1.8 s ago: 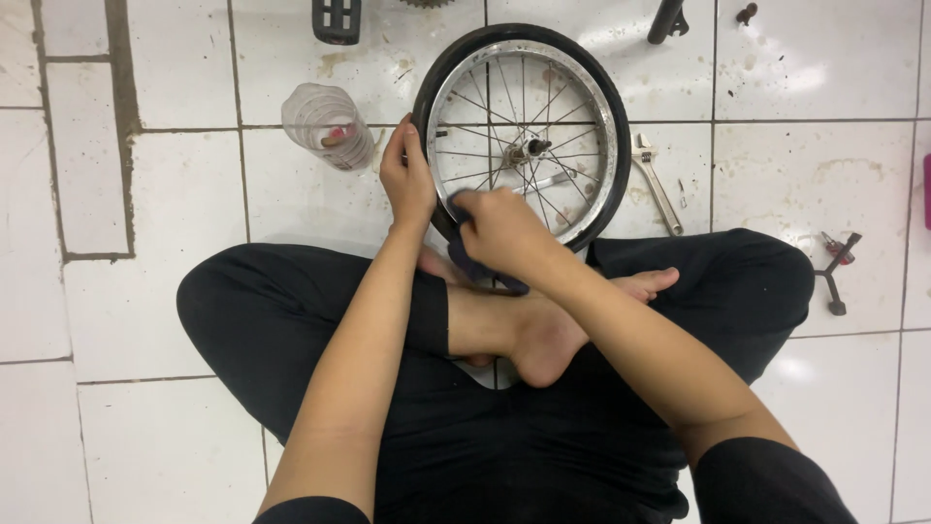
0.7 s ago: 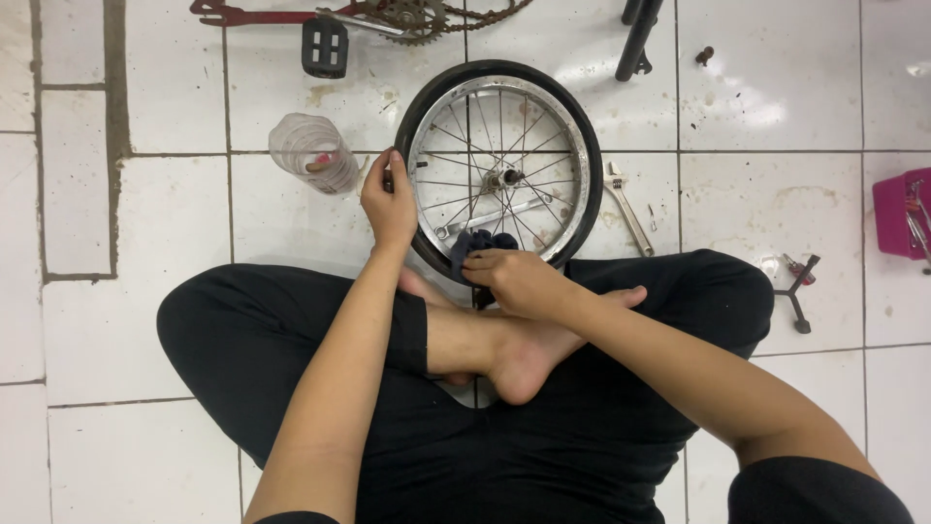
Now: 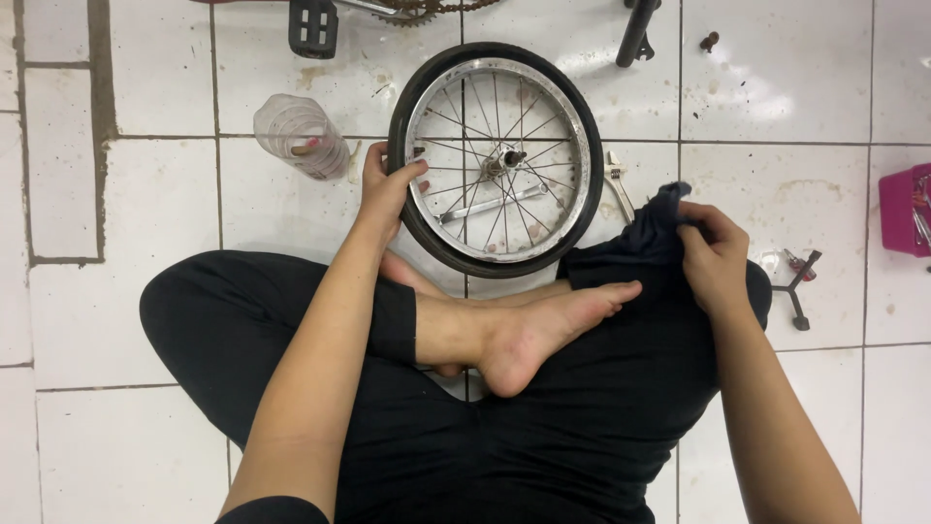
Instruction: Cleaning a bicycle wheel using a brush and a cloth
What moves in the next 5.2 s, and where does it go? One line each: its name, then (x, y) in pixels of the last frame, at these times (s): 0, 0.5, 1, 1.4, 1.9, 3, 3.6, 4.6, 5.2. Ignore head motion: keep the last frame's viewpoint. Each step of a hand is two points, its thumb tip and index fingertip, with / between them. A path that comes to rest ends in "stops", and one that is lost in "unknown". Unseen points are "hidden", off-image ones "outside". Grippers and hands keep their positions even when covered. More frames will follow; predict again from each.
small spoked bicycle wheel: (495, 160) (543, 141) (604, 131) (598, 113) (589, 105) (598, 110) (678, 108) (698, 118) (671, 128)
dark blue cloth: (652, 230) (589, 278) (501, 265) (491, 234) (427, 166) (527, 239) (547, 216) (512, 82) (485, 265)
silver ring spanner: (495, 202) (495, 202) (495, 202) (495, 202) (497, 168) (462, 169) stops
left hand: (427, 163)/(402, 149) (532, 116)/(484, 83) (592, 87)/(567, 87) (537, 90)/(513, 84) (401, 88)/(379, 80) (593, 87)/(558, 32) (706, 88)/(666, 22) (759, 105)/(692, 11) (721, 111)/(683, 48)
right hand: (687, 232)/(674, 210) (633, 288)/(612, 303) (442, 267)/(422, 260) (425, 234)/(421, 233) (379, 186)/(384, 187) (523, 256)/(559, 254) (550, 225)/(547, 196) (509, 119)/(507, 89) (468, 285)/(488, 266)

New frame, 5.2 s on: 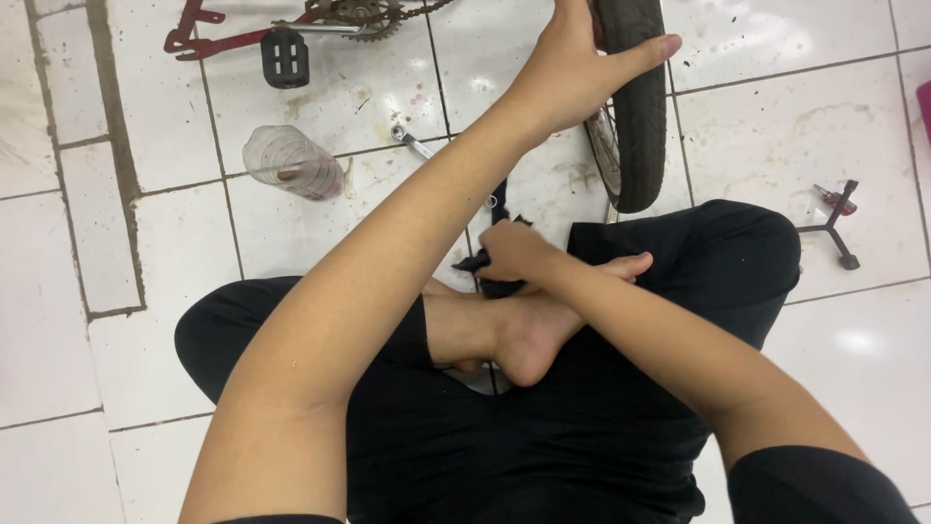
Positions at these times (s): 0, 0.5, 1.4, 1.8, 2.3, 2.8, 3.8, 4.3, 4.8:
small spoked bicycle wheel: (628, 73) (595, 77) (494, 131) (492, 141) (475, 143) stops
dark blue cloth: (492, 255) (481, 219) (608, 195) (480, 159) (476, 193) (472, 176) (477, 167) (525, 177) (467, 216)
left hand: (672, 42)/outside (629, 64)/outside (424, 176)/(395, 139) (375, 147)/(395, 159) (363, 139)/(380, 158) (357, 138)/(377, 157) (361, 136)/(379, 153) stops
right hand: (477, 277)/(495, 256) (442, 249)/(435, 247) (699, 141)/(694, 122) (412, 115)/(407, 98) (415, 225)/(396, 210) (386, 138)/(385, 126) (441, 127)/(438, 110) (460, 164)/(451, 156) (387, 181)/(384, 174)

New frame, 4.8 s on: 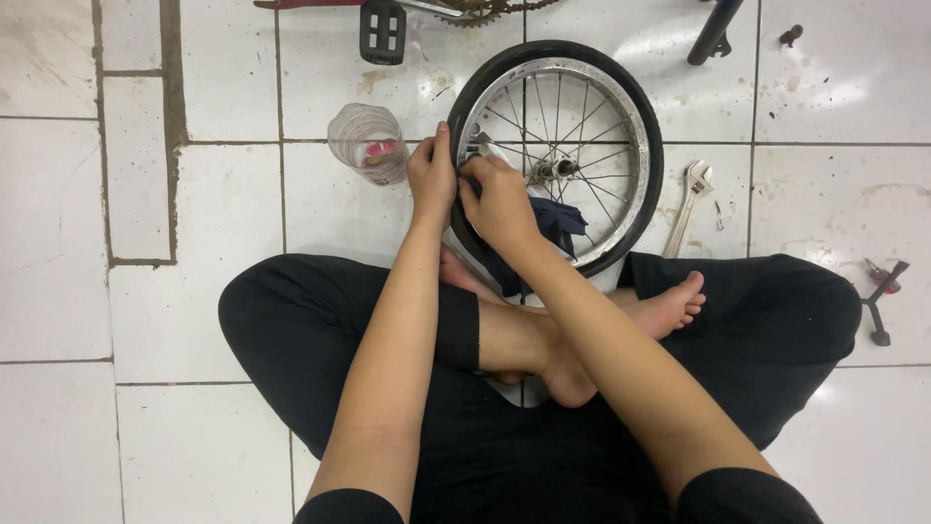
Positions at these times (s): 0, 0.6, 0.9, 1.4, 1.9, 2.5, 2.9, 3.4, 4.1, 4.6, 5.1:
dark blue cloth: (538, 233) (540, 232) (539, 232) (537, 233) (539, 233) (537, 233) (539, 234) (540, 234) (580, 257) (609, 246) (679, 199)
left hand: (445, 126)/(456, 145) (445, 131)/(454, 148) (446, 130)/(456, 146) (448, 130)/(457, 147) (447, 132)/(455, 147) (450, 128)/(458, 145) (449, 128)/(456, 149) (450, 130)/(456, 150) (485, 147)/(463, 148) (478, 142)/(465, 145) (475, 139)/(453, 137)
right hand: (462, 181)/(460, 173) (463, 187)/(463, 180) (463, 166)/(466, 160) (464, 182)/(466, 176) (467, 192)/(468, 187) (466, 172)/(470, 168) (467, 217)/(467, 212) (469, 203)/(470, 199) (495, 246)/(494, 235) (553, 266)/(563, 264) (679, 202)/(683, 193)

